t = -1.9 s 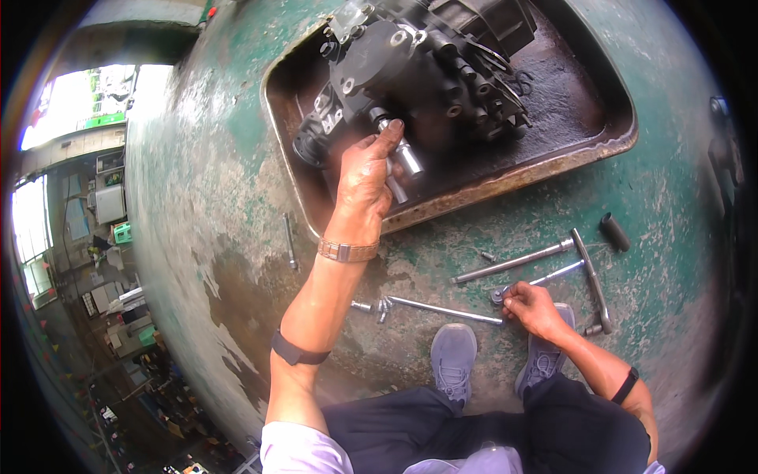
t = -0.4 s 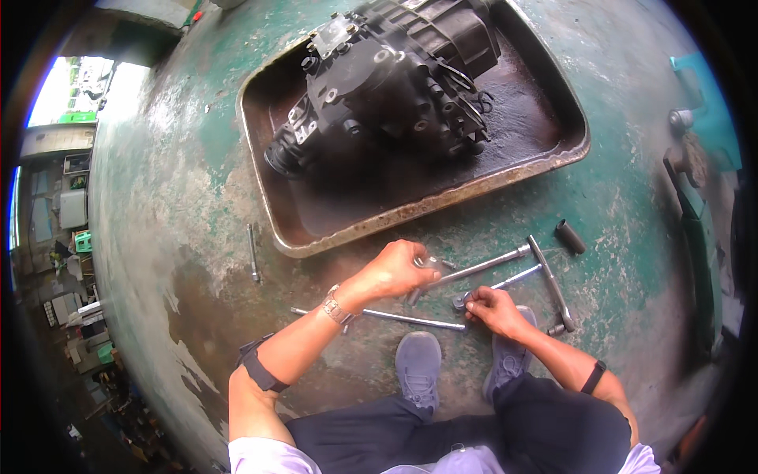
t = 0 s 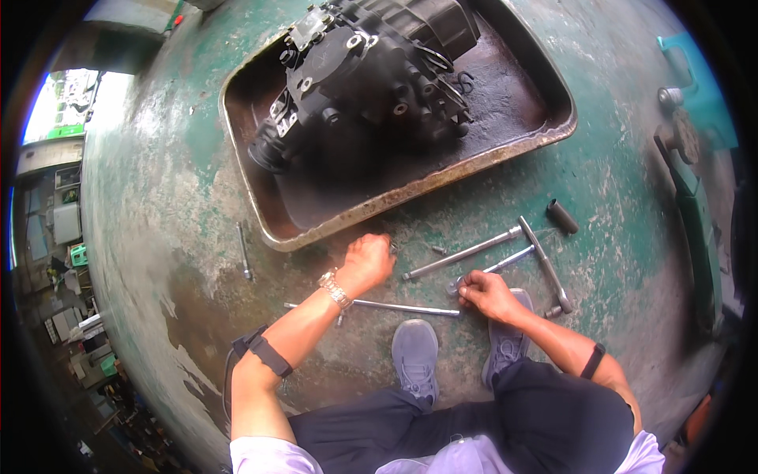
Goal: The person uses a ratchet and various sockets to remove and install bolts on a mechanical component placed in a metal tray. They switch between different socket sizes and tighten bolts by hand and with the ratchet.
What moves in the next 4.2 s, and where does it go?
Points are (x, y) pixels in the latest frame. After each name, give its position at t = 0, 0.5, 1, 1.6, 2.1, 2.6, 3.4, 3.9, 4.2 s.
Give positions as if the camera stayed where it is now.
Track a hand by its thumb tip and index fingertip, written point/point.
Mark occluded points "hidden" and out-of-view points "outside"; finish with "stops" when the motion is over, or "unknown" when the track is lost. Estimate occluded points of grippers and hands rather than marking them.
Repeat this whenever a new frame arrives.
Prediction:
short thick socket extension: (293, 306) (293, 306) (293, 306) (293, 306) (306, 308) (304, 309) (334, 328) (238, 268) (236, 243)
left hand: (391, 259)/(382, 251) (390, 256)/(384, 242) (405, 243)/(398, 224) (323, 311)/(320, 309) (314, 305)/(318, 318) (322, 312)/(319, 320) (345, 342)/(336, 341) (249, 278)/(243, 282) (244, 256)/(237, 257)
right hand: (462, 290)/(461, 289) (462, 290)/(460, 289) (467, 290)/(465, 285) (514, 247)/(510, 242) (509, 249)/(506, 244) (503, 256)/(501, 249) (501, 257)/(498, 252) (507, 257)/(504, 251) (512, 261)/(509, 256)

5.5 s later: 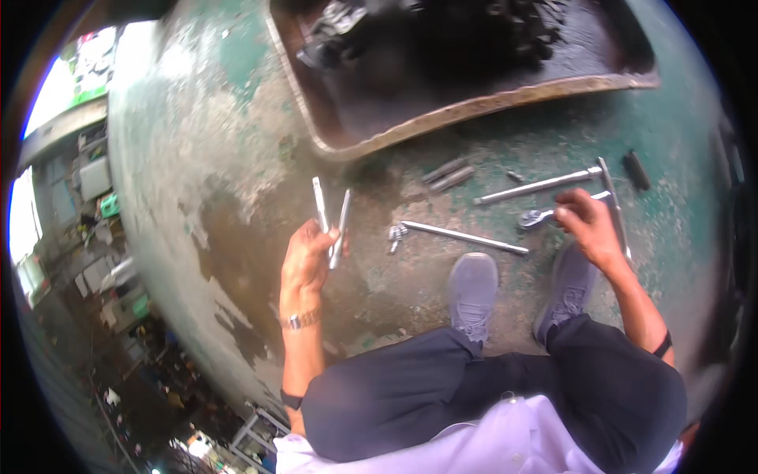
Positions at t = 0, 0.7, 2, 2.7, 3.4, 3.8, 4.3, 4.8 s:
short thick socket extension: (321, 207) (535, 193) (538, 141) stops
slim chrome extension bar: (341, 228) (504, 225) (544, 168) stops
handful of small silver bolts: (396, 236) (396, 236) (396, 236) (396, 236) (398, 232) (401, 232) (403, 230) (529, 188)
left hand: (335, 232)/(334, 229) (513, 226)/(513, 206) (403, 205)/(396, 190) (392, 241)/(382, 237) (407, 237)/(394, 227) (403, 238)/(396, 233) (411, 234)/(405, 231) (504, 195)/(507, 184)
right hand: (560, 212)/(557, 202) (545, 232)/(548, 202) (605, 182)/(605, 172) (598, 184)/(595, 174) (584, 187)/(582, 180) (580, 192)/(578, 182) (551, 212)/(551, 200) (531, 193)/(528, 172)

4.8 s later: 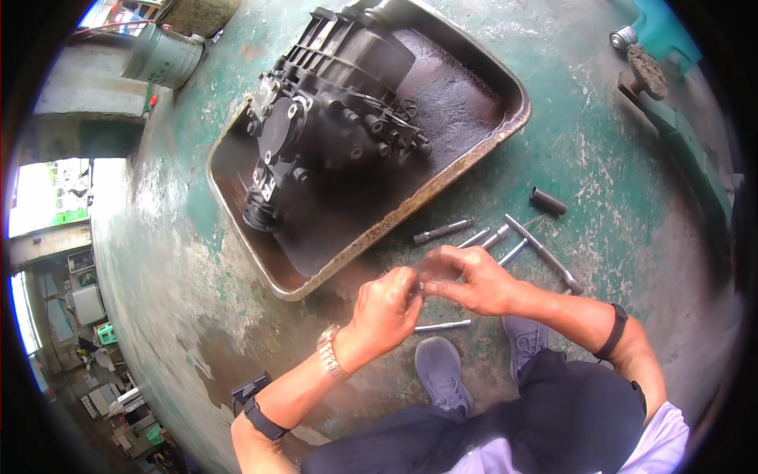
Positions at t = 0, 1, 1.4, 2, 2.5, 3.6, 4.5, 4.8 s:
handful of small silver bolts: (420, 287) (454, 258) (450, 264) (451, 259) (448, 270) (390, 309) hidden hidden
small steel bolt: hidden hidden hidden hidden hidden (438, 268) (444, 252) (455, 156)
left hand: (416, 293)/(413, 285) (445, 266)/(446, 256) (441, 266)/(443, 257) (446, 270)/(443, 258) (445, 275)/(443, 265) (390, 313)/(383, 307) (411, 284)/(406, 277) (398, 228)/(390, 226)
right hand: (429, 287)/(424, 270) (458, 246)/(456, 254) (451, 269)/(450, 260) (456, 266)/(452, 252) (454, 274)/(454, 264) (453, 270)/(456, 264) (449, 255)/(457, 254) (462, 160)/(466, 162)

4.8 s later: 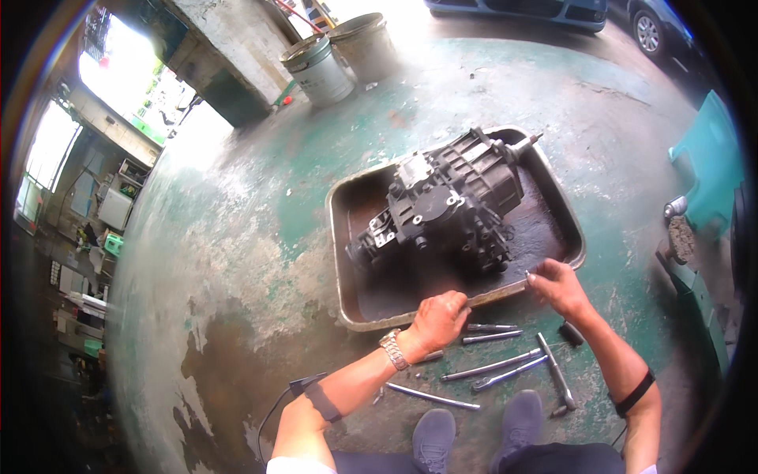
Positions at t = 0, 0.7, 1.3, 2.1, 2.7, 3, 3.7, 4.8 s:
small steel bolt: (528, 274) (504, 182) hidden hidden hidden hidden hidden hidden
left hand: (467, 310)/(462, 306) (444, 222)/(436, 220) (451, 245)/(446, 246) (457, 252)/(451, 252) (458, 254)/(452, 253) (460, 257)/(454, 255) (476, 268)/(472, 267) (478, 273)/(473, 271)
right hand: (529, 279)/(530, 282) (505, 193)/(510, 181) (495, 247)/(503, 236) stops

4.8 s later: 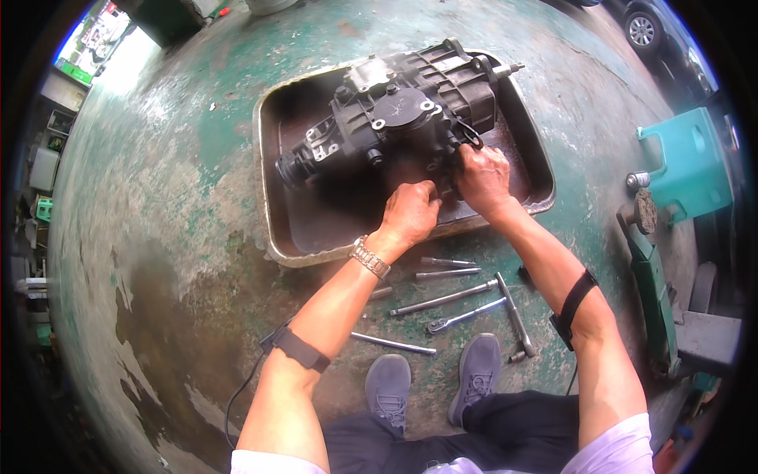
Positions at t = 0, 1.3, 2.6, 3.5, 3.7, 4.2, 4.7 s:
left hand: (438, 200)/(432, 197) (457, 194)/(449, 151) (451, 193)/(450, 153) (450, 191)/(451, 153) (450, 192)/(450, 154) (453, 194)/(448, 151) (439, 195)/(445, 151)

